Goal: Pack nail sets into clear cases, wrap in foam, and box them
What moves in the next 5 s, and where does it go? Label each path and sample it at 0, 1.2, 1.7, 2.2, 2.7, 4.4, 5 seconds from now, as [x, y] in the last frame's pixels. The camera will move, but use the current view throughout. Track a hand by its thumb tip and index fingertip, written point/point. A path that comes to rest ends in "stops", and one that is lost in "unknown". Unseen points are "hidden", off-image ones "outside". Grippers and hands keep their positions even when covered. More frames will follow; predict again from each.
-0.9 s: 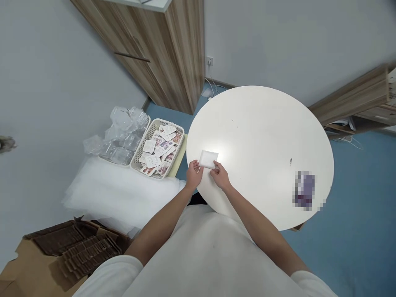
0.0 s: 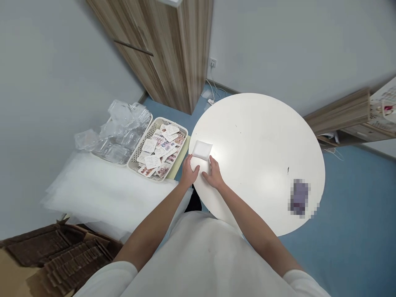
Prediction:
brown cardboard mailer box: [12, 276] [12, 276] [47, 277] [18, 294] [58, 289] [243, 183] [241, 187]
left hand: [198, 167]/[193, 155] outside outside outside outside [223, 191]/[222, 183] [230, 210]/[237, 194]
right hand: [204, 174]/[211, 157] outside/[83, 278] outside/[48, 296] outside outside/[45, 291] unknown

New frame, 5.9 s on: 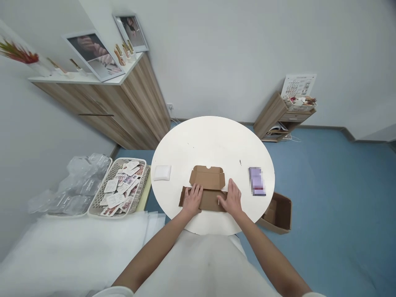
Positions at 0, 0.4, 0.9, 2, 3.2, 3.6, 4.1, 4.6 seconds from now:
brown cardboard mailer box: [207, 191] [205, 196] [202, 200] [199, 203] [205, 203] [211, 196] [221, 183] [221, 182]
left hand: [200, 212]/[203, 188] [190, 218]/[184, 195] [182, 212]/[183, 203] [189, 229]/[187, 198] [198, 234]/[195, 203] [207, 224]/[201, 195] [219, 205]/[205, 185] [218, 204]/[205, 189]
right hand: [220, 197]/[227, 181] [213, 219]/[213, 195] [209, 222]/[209, 200] [208, 229]/[205, 201] [220, 215]/[220, 210] [224, 212]/[226, 200] [231, 201]/[236, 187] [230, 199]/[238, 185]

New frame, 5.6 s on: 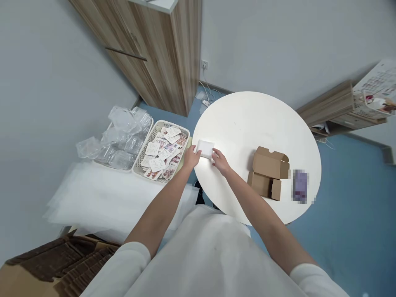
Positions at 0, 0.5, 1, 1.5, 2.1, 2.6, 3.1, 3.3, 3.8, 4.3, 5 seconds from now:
white foam-wrapped packet: [205, 149] [209, 157] [248, 171] [260, 181] [259, 181] [257, 182] [257, 182] [257, 182] [257, 182] hidden hidden
brown cardboard mailer box: [267, 175] [267, 175] [267, 175] [267, 175] [269, 174] [267, 175] [269, 177] [268, 179] [268, 183] [267, 189] [266, 192]
left hand: [200, 151]/[196, 146] [205, 161]/[203, 156] [247, 179]/[243, 169] [260, 189]/[259, 181] [261, 188]/[261, 181] [259, 167]/[256, 169] [261, 170]/[261, 173] [258, 169]/[258, 173] [259, 169]/[256, 179] [258, 185]/[257, 182] [259, 194]/[252, 186]
right hand: [213, 155]/[212, 149] [216, 164]/[216, 158] [257, 185]/[257, 175] [267, 195]/[268, 184] [277, 189]/[279, 181] [274, 189]/[274, 180] [274, 185]/[274, 179] [274, 186]/[274, 180] [274, 189]/[273, 184] [277, 199]/[278, 182] [281, 200]/[275, 192]

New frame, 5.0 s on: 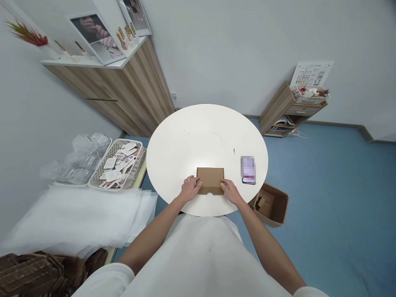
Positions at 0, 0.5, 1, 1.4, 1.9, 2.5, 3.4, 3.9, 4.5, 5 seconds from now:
brown cardboard mailer box: [210, 181] [204, 182] [195, 183] [195, 182] [194, 185] [196, 188] [204, 188] [278, 202] [330, 213] [306, 214]
left hand: [201, 182]/[200, 178] [197, 190]/[194, 176] [186, 179]/[186, 172] [186, 179]/[188, 169] [185, 177]/[186, 173] [187, 191]/[188, 182] [198, 191]/[195, 180] [265, 205]/[256, 189] [311, 219]/[302, 203] [255, 200]/[248, 194]
right hand: [223, 184]/[222, 180] [216, 191]/[220, 180] [214, 181]/[214, 176] [214, 179]/[212, 177] [211, 186]/[213, 180] [211, 197]/[215, 186] [217, 194]/[221, 183] [282, 210]/[287, 202] [322, 228]/[337, 230] [271, 202]/[266, 194]

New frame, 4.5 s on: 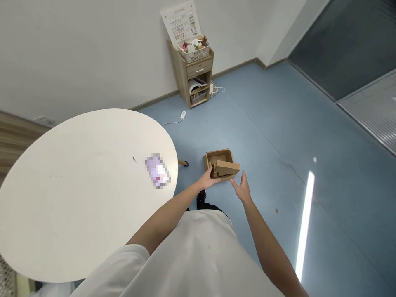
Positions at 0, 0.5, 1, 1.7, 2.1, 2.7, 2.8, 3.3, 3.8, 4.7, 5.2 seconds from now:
brown cardboard mailer box: [226, 169] [211, 183] hidden hidden hidden hidden hidden hidden hidden hidden hidden
card of purple press-on nails: hidden hidden hidden hidden outside outside outside outside outside [65, 261] [44, 266]
left hand: [221, 180]/[216, 167] [168, 203]/[167, 197] outside/[73, 286] outside outside outside outside outside outside [50, 257]/[69, 241] [50, 279]/[50, 250]
right hand: [232, 180]/[244, 171] [181, 195]/[178, 188] [81, 286]/[81, 278] outside outside outside outside outside outside [84, 256]/[81, 239] [68, 254]/[70, 239]

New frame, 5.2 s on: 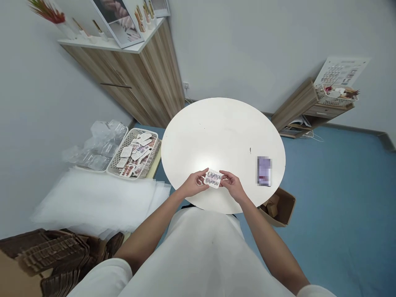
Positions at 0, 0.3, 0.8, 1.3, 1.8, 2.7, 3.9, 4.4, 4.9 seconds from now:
card of purple press-on nails: [213, 178] [203, 175] [186, 173] [181, 172] [179, 169] [173, 156] stops
left hand: [209, 187]/[209, 170] [198, 183]/[197, 167] [182, 181]/[181, 168] [177, 180]/[176, 168] [176, 184]/[178, 174] [171, 169]/[171, 160] [175, 194]/[174, 185] [143, 220]/[142, 211] [124, 208]/[119, 204]
right hand: [222, 182]/[219, 173] [212, 176]/[211, 170] [189, 182]/[193, 168] [185, 178]/[187, 168] [181, 183]/[184, 173] [174, 170]/[175, 161] [186, 187]/[184, 176] [163, 199]/[156, 192] [131, 204]/[128, 194]

